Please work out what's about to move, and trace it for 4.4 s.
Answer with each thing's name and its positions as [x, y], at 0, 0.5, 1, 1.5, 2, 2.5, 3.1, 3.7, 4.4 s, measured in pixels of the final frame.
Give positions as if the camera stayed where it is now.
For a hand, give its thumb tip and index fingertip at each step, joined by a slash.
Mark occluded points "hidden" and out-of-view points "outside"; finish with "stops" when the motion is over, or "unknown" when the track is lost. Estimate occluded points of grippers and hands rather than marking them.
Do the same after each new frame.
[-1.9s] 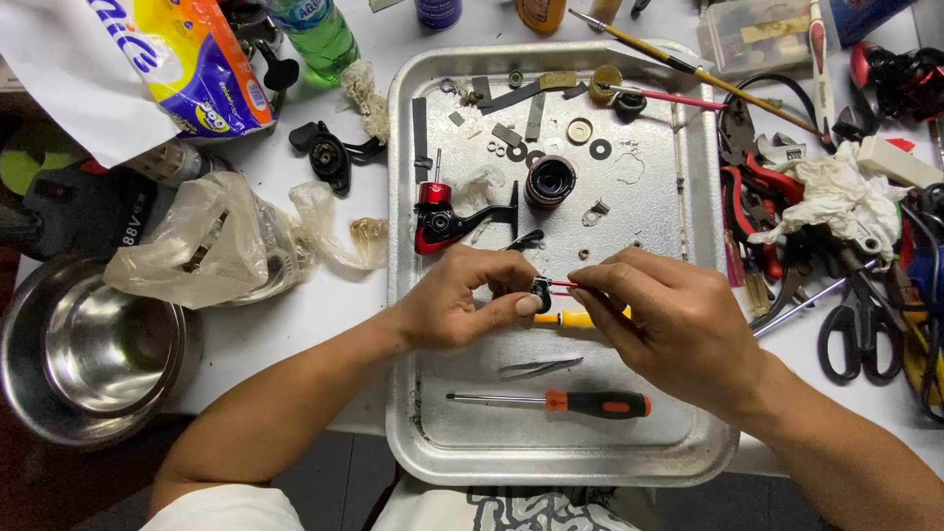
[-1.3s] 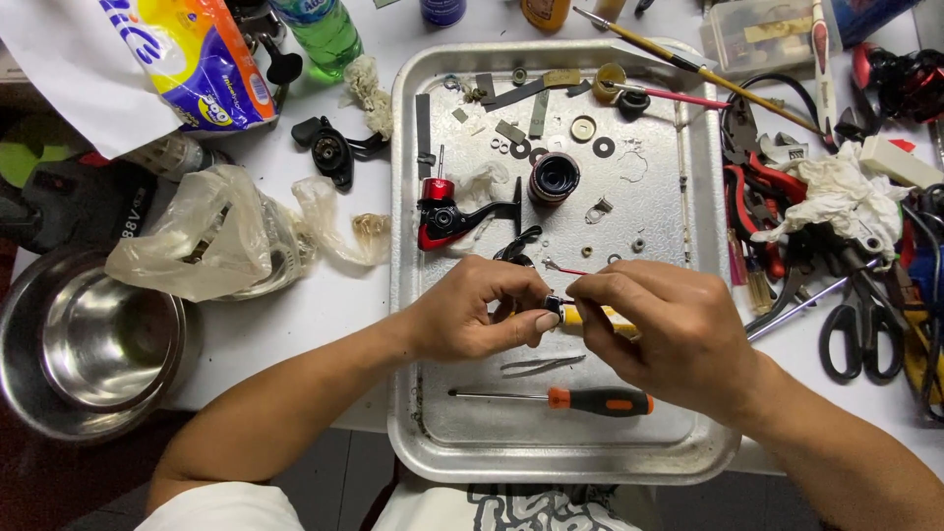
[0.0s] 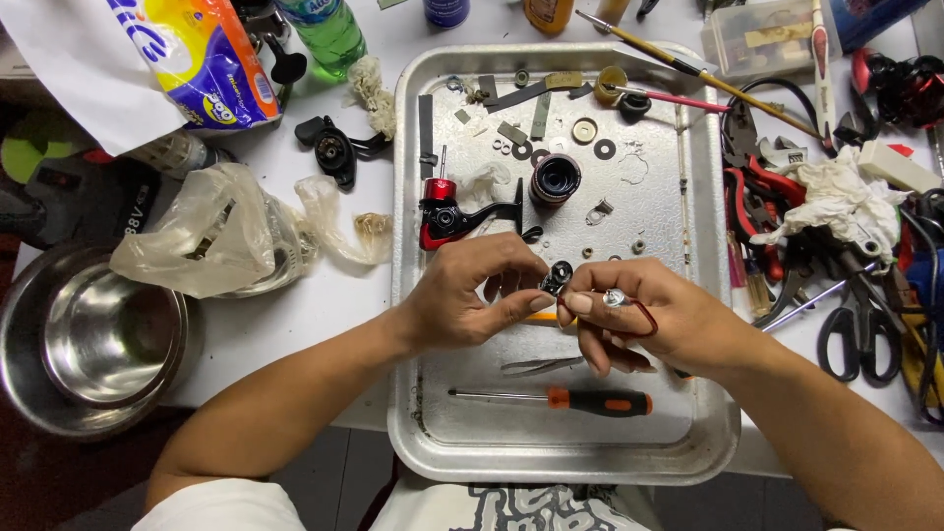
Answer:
red bail wire with black arm: [627, 327] [595, 361] [593, 314] [557, 272] [568, 283] [554, 257] [527, 247] [506, 222] [537, 231]
left hand: [547, 294]/[551, 276] [543, 299]/[538, 305] [541, 294]/[530, 293] [534, 304]/[550, 295] [533, 305]/[548, 297] [557, 308]/[562, 298] [554, 291]/[552, 289] [541, 265]/[544, 259] [529, 262]/[526, 277]
right hand: [566, 299]/[567, 329] [554, 311]/[555, 327] [583, 237]/[574, 276] [578, 234]/[558, 280] [565, 269]/[567, 257] [559, 292]/[578, 295] [573, 293]/[594, 305] [616, 240]/[592, 229] [590, 262]/[580, 251]

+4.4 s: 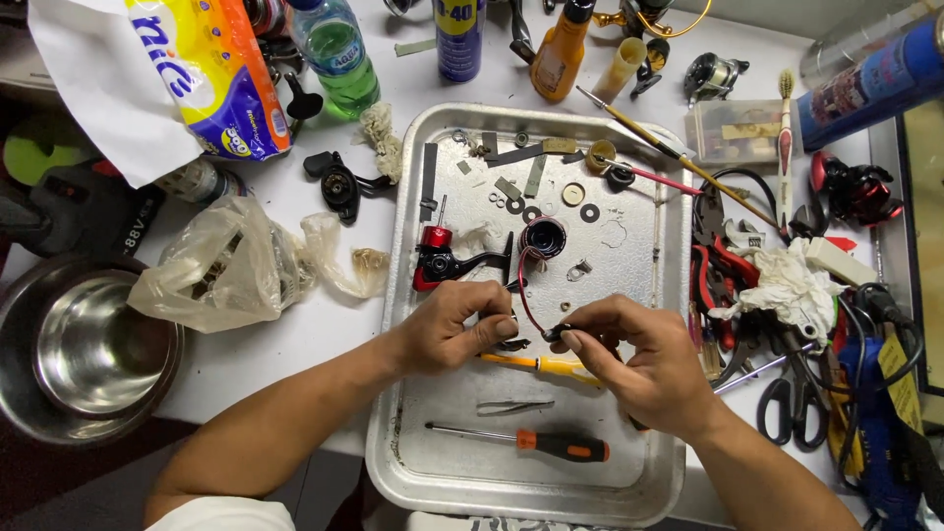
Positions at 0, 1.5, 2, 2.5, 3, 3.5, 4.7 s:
red bail wire with black arm: [524, 299] [584, 316] [517, 213] [502, 194] [496, 187] [478, 176] [478, 176]
left hand: [513, 320]/[510, 331] [518, 357]/[520, 337] [480, 281]/[472, 266] [470, 264]/[461, 244] [464, 252]/[455, 235] [453, 240]/[444, 227] [454, 244]/[446, 227]
right hand: [568, 334]/[560, 322] [536, 370]/[537, 350] [638, 271]/[632, 239] [605, 197]/[606, 182] [624, 301]/[623, 278] [592, 307]/[599, 283] [514, 137]/[524, 123]

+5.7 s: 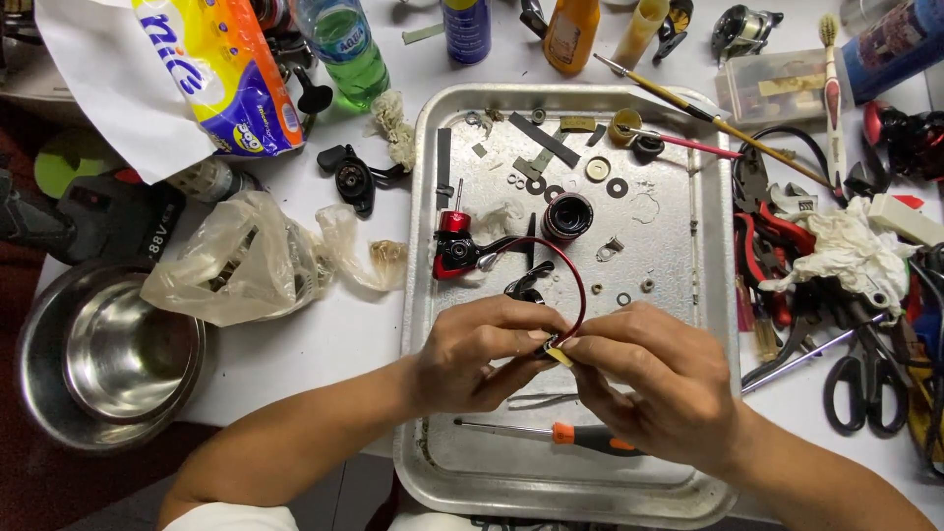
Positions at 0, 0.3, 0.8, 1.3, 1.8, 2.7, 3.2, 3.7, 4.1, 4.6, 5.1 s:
red bail wire with black arm: [577, 277] [532, 276] [514, 336] [530, 405] [537, 417] [533, 413] [523, 398] [518, 357] [520, 367] [516, 344] [530, 383]
small tan sandpaper piece: [561, 355] [567, 366] [575, 387] [584, 400] [584, 395] [581, 393] [583, 391] [584, 385] [582, 380] [590, 364] [582, 369]
left hand: [547, 367]/[537, 343] [554, 371]/[542, 349] [555, 378]/[561, 361] [561, 385]/[563, 383] [559, 412]/[567, 388] [554, 384]/[564, 385] [566, 383]/[562, 379] [566, 385]/[563, 371] [565, 376]/[563, 368] [565, 380]/[563, 361] [561, 365]/[564, 353]
right hand: [573, 359]/[570, 347] [582, 367]/[575, 355] [595, 395]/[588, 380] [593, 403]/[595, 396] [588, 408]/[592, 399] [585, 405]/[589, 396] [602, 400]/[593, 383] [602, 388]/[592, 377] [601, 385]/[591, 373] [611, 368]/[596, 361] [601, 380]/[588, 366]

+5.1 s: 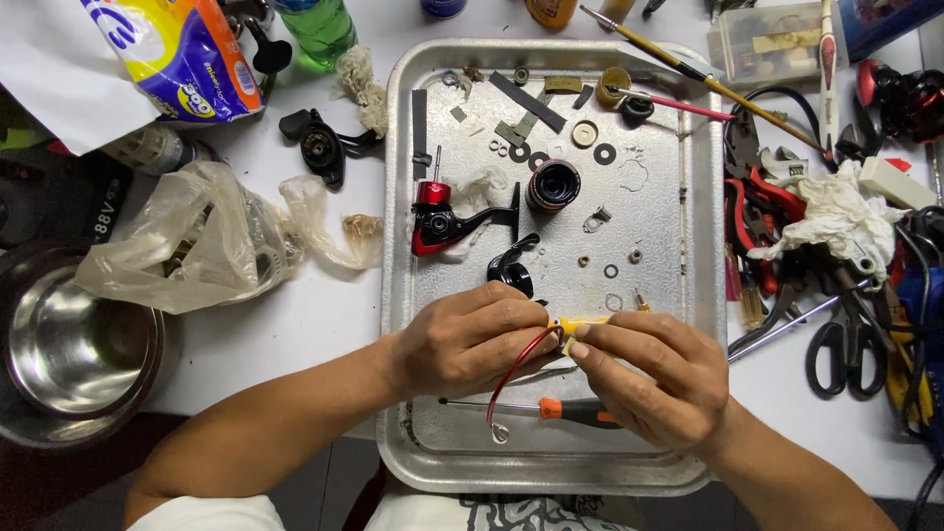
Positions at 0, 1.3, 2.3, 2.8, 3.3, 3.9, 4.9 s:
red bail wire with black arm: [516, 364] [523, 347] [503, 331] [505, 319] [509, 316] [527, 370] [569, 374]
small tan sandpaper piece: [571, 348] hidden [571, 349] [572, 348] [575, 348] [575, 339] [575, 326]
left hand: [549, 345]/[551, 332] [561, 340]/[561, 334] [559, 359]/[554, 334] [553, 358]/[555, 333] [560, 361]/[557, 335] [551, 345]/[556, 334] [559, 335]/[552, 330]
right hand: [590, 359]/[576, 345] [604, 322]/[578, 323] [595, 354]/[577, 346] [592, 353]/[574, 344] [596, 355]/[581, 346] [590, 347]/[581, 340] [581, 342]/[576, 335]

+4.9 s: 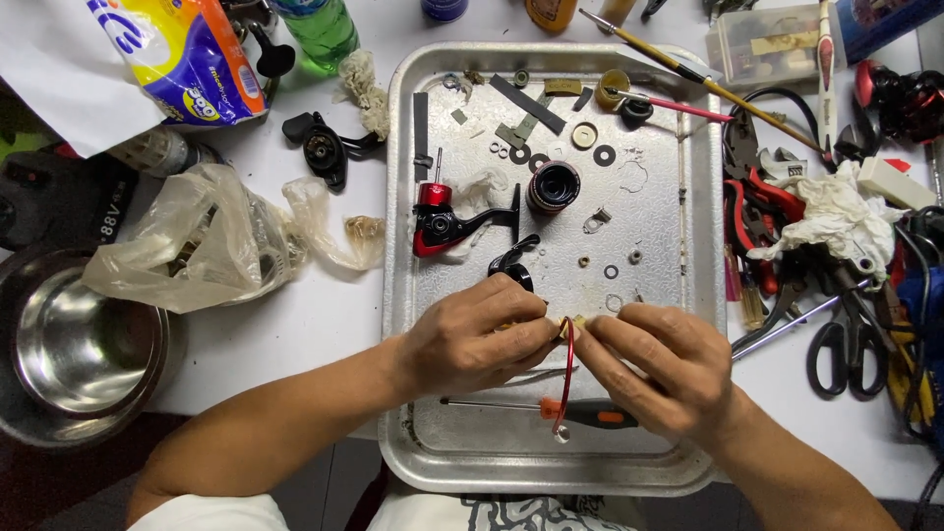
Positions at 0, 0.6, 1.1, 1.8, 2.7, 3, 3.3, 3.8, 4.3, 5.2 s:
red bail wire with black arm: [569, 372] [572, 369] [539, 365] [606, 258] [594, 369] [597, 428] [596, 398] [590, 406] [596, 392] [598, 390]
small tan sandpaper piece: [575, 324] [577, 323] [596, 294] [615, 310] [577, 286] [640, 281] [603, 358] [580, 359] [577, 352] [575, 353]
left hand: [559, 333]/[553, 328] [561, 336]/[552, 332] [561, 342]/[559, 340] [536, 298]/[539, 276] [515, 322]/[529, 316] [524, 356]/[543, 357] [544, 347]/[557, 345] [547, 358]/[559, 359] [547, 352]/[555, 343] [552, 349]/[560, 341]
right hand: [581, 340]/[576, 333] [576, 334]/[574, 339] [614, 300]/[593, 299] [611, 331]/[607, 327] [591, 297]/[590, 265] [646, 290]/[641, 275] [602, 372]/[594, 354] [576, 371]/[573, 361] [582, 358]/[576, 351] [575, 359]/[576, 349]

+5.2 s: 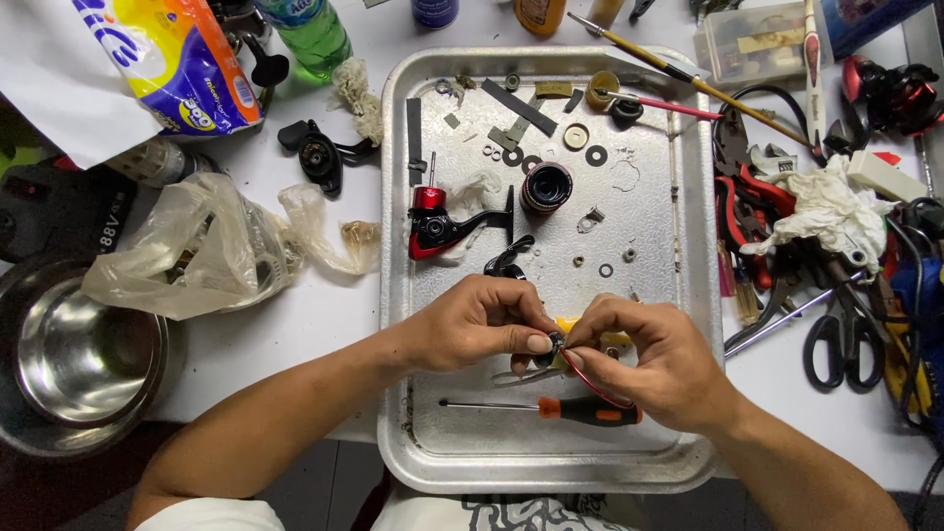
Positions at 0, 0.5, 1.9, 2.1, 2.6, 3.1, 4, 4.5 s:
red bail wire with black arm: [593, 388] [590, 391] [588, 398] [588, 402] [585, 409] [585, 407] [598, 395] [620, 289]
small tan sandpaper piece: [569, 351] [582, 344] [583, 345] [579, 346] [591, 332] [578, 343] [601, 328] [600, 351]
left hand: [547, 348]/[555, 340] [544, 337]/[553, 331] [544, 341]/[551, 343] [544, 343]/[548, 346] [547, 346]/[549, 353] [547, 346]/[548, 349] [545, 344]/[556, 335] [536, 337]/[538, 311]
right hand: [570, 357]/[570, 347] [584, 349]/[575, 338] [585, 350]/[582, 341] [577, 356]/[577, 345] [592, 342]/[586, 328] [577, 350]/[576, 339] [596, 333]/[594, 321] [605, 367]/[604, 361]

